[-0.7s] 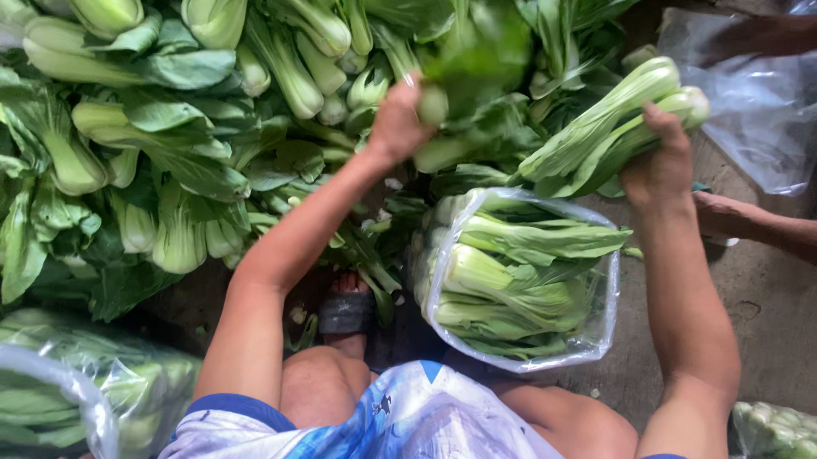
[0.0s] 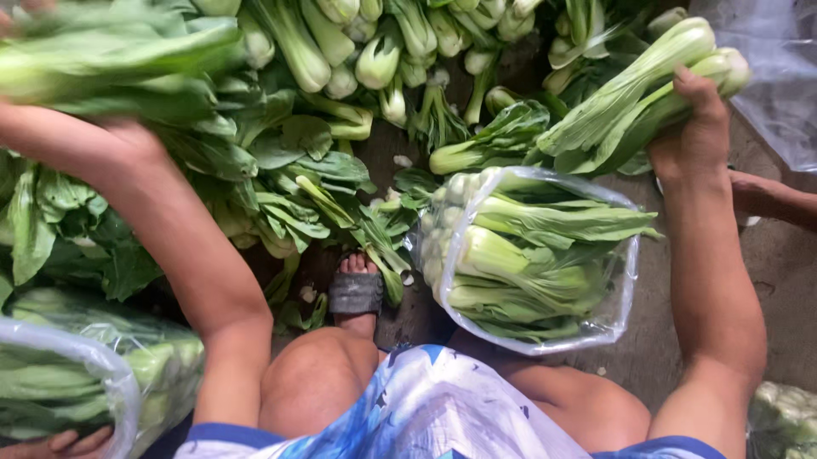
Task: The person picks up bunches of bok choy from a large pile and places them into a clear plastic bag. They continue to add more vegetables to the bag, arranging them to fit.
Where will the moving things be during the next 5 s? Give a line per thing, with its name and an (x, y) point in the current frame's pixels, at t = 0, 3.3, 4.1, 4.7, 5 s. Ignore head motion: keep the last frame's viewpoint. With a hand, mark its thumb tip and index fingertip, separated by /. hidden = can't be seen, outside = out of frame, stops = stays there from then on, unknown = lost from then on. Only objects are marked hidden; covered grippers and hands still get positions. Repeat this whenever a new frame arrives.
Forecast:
clear plastic bag of bok choy: (530, 261) (530, 261) (530, 261) (480, 285) (457, 264)
bunch of long bok choy: (645, 99) (704, 173) (645, 276) (581, 327) (542, 318)
left hand: (44, 78)/(49, 16) outside (547, 300)/(610, 175) (517, 350)/(580, 253) (522, 339)/(541, 284)
right hand: (685, 78)/(672, 53) (740, 192)/(778, 118) (588, 333)/(711, 240) (560, 298)/(573, 265) (562, 304)/(557, 300)

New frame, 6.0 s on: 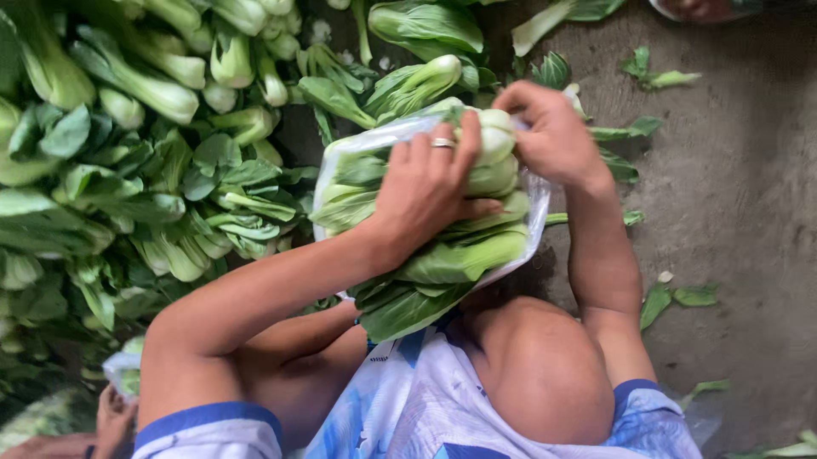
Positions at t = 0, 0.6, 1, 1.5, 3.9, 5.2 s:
clear plastic bag of bok choy: (428, 217) (473, 178) (471, 158) (471, 158) (471, 158) (457, 138)
bunch of long bok choy: (460, 217) (415, 208) (352, 191) stops
bunch of pale-stemmed bok choy: hidden hidden hidden hidden (217, 79) outside
left hand: (497, 206)/(464, 110) (500, 171)/(483, 105) (282, 223)/(265, 185) (288, 220)/(272, 190) (250, 157)/(193, 21) (382, 61)/(362, 47)
right hand: (492, 121)/(494, 112) (545, 94)/(565, 76) outside outside unknown

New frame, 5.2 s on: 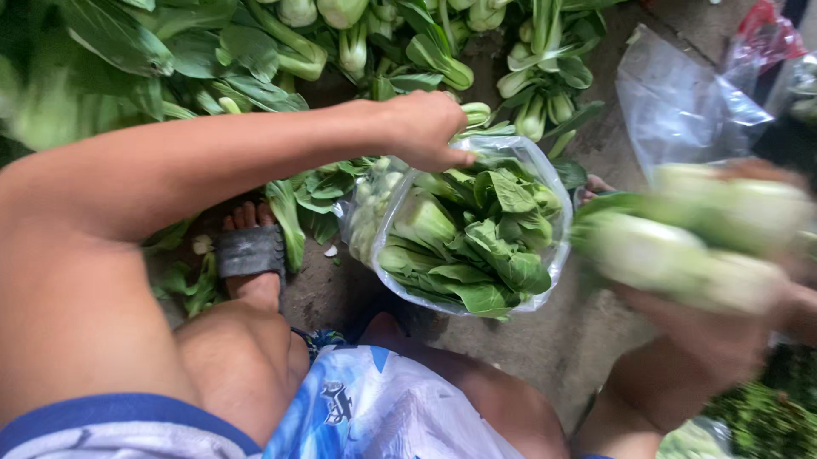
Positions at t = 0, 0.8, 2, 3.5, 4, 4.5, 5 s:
clear plastic bag of bok choy: (457, 223) (436, 236) (425, 207) (258, 107) stops
bunch of pale-stemmed bok choy: (689, 236) (513, 196) (520, 177) (430, 126) stops
bunch of small bok choy: hidden hidden hidden (304, 147) (243, 149) (277, 128) (244, 139)
left hand: (476, 155)/(454, 129) (552, 131)/(517, 142) (475, 227)/(447, 219) (329, 172)/(330, 131) (274, 166)/(271, 129) (281, 150)/(304, 103) (263, 165)/(263, 91)
right hand: (598, 265)/(724, 183) (496, 221)/(534, 143) (496, 192)/(515, 133) outside outside (288, 86)/(292, 66) (327, 87)/(336, 33)

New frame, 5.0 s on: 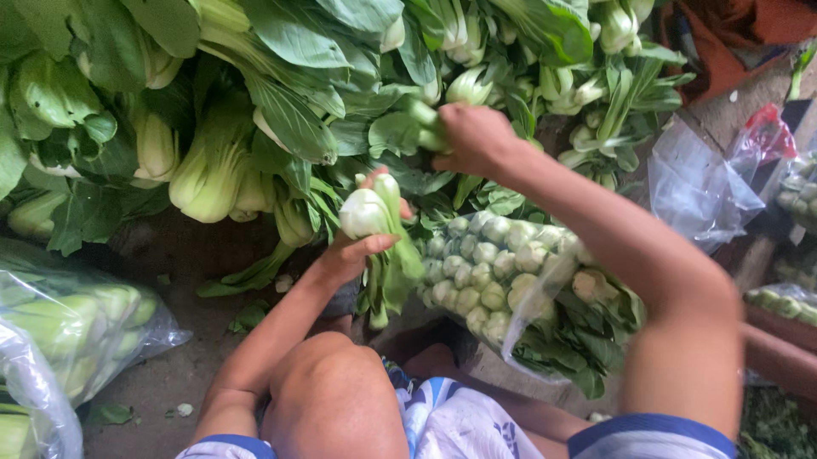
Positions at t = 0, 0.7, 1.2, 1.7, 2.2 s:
bunch of small bok choy: (373, 217) (435, 250) (386, 211) (438, 179) (467, 202)
left hand: (392, 244)/(388, 174) (450, 288)/(452, 209) (376, 234)/(398, 205) (418, 197)/(434, 160) (463, 277)/(423, 166)
right hand: (434, 167)/(448, 123) (490, 250)/(494, 211) (502, 124)/(491, 61) (459, 227)/(475, 115) (474, 246)/(515, 126)

